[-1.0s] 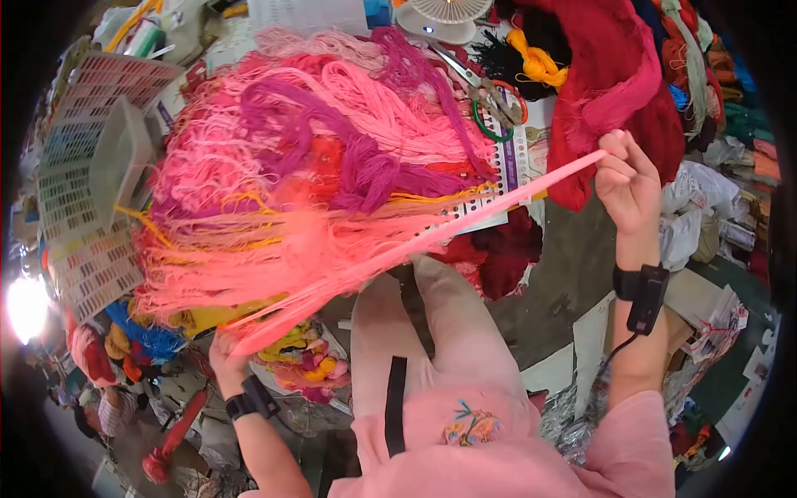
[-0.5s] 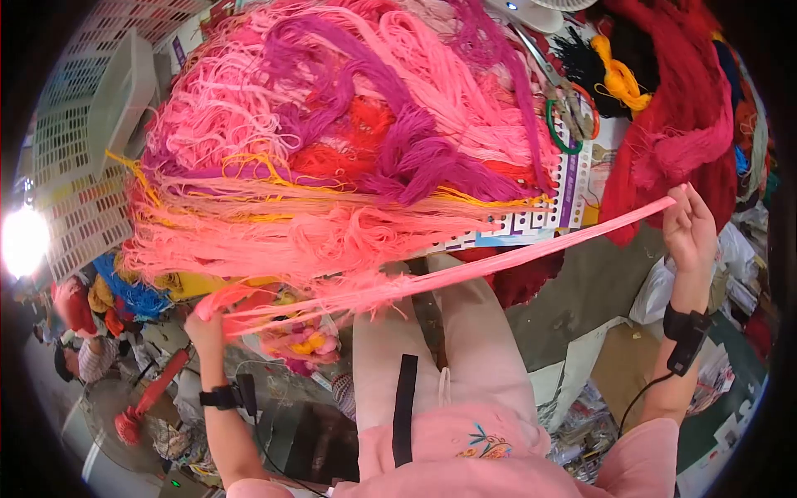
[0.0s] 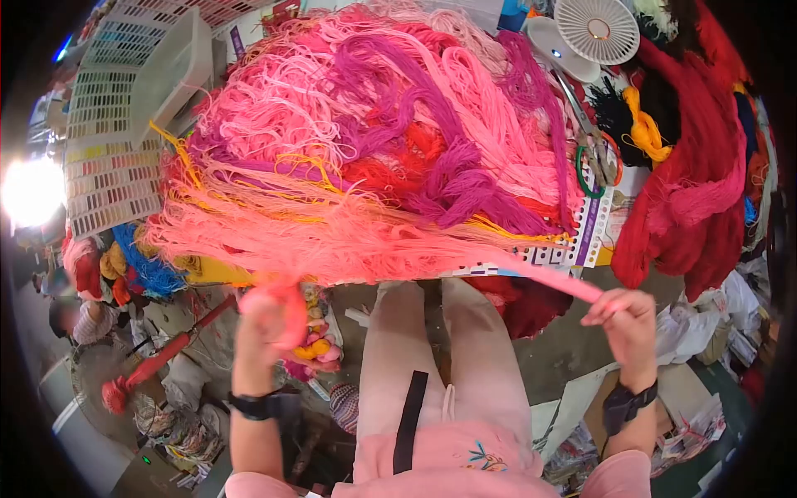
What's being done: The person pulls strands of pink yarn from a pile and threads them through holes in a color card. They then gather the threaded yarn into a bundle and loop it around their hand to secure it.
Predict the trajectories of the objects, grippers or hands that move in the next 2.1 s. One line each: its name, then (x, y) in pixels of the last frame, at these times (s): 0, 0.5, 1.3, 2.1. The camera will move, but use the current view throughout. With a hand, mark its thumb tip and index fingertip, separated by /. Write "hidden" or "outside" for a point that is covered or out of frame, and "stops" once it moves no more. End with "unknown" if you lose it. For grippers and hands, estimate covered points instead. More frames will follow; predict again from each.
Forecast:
long pink yarn skein: (442, 258) (448, 318) (472, 324) (496, 283)
left hand: (268, 289)/(277, 277) (325, 260)/(328, 253) (216, 280)/(216, 292) (197, 273)/(205, 268)
right hand: (622, 312)/(614, 309) (599, 404)/(598, 403) (730, 320)/(722, 335) (736, 266)/(732, 265)

